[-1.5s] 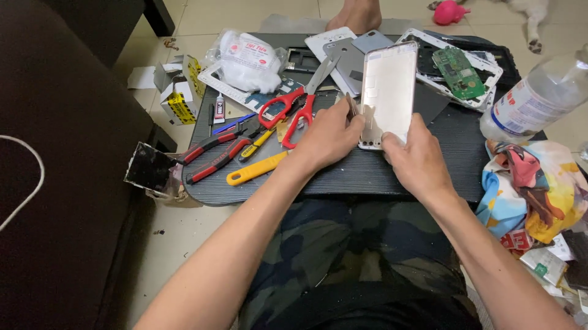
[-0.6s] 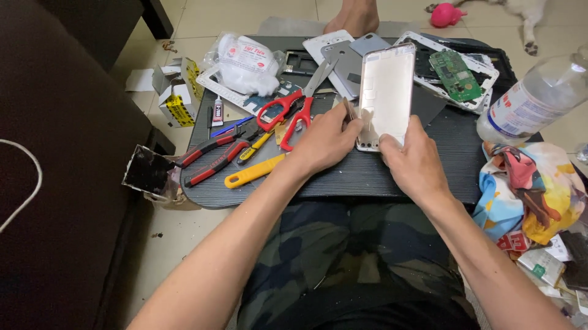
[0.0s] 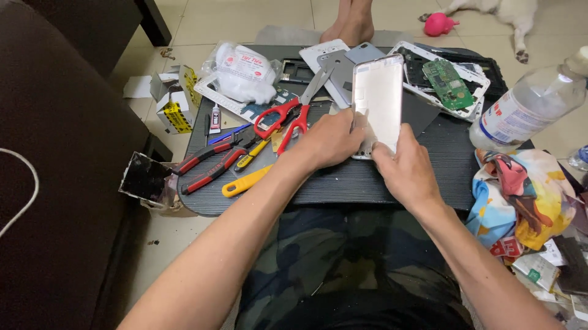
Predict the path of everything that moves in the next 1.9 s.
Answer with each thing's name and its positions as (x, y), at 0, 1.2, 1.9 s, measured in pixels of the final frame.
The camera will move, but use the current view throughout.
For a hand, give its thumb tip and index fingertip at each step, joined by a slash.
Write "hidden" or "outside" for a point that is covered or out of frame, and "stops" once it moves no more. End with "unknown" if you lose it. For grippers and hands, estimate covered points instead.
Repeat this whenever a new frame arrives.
silver-white phone back cover: (378, 105) (378, 156) (394, 166)
small folded piece of sandpaper: (359, 123) (335, 126) hidden
left hand: (358, 129)/(349, 129) (335, 135)/(341, 133) (339, 117)/(343, 134)
right hand: (380, 147)/(387, 144) (376, 159)/(393, 146) (343, 173)/(374, 133)

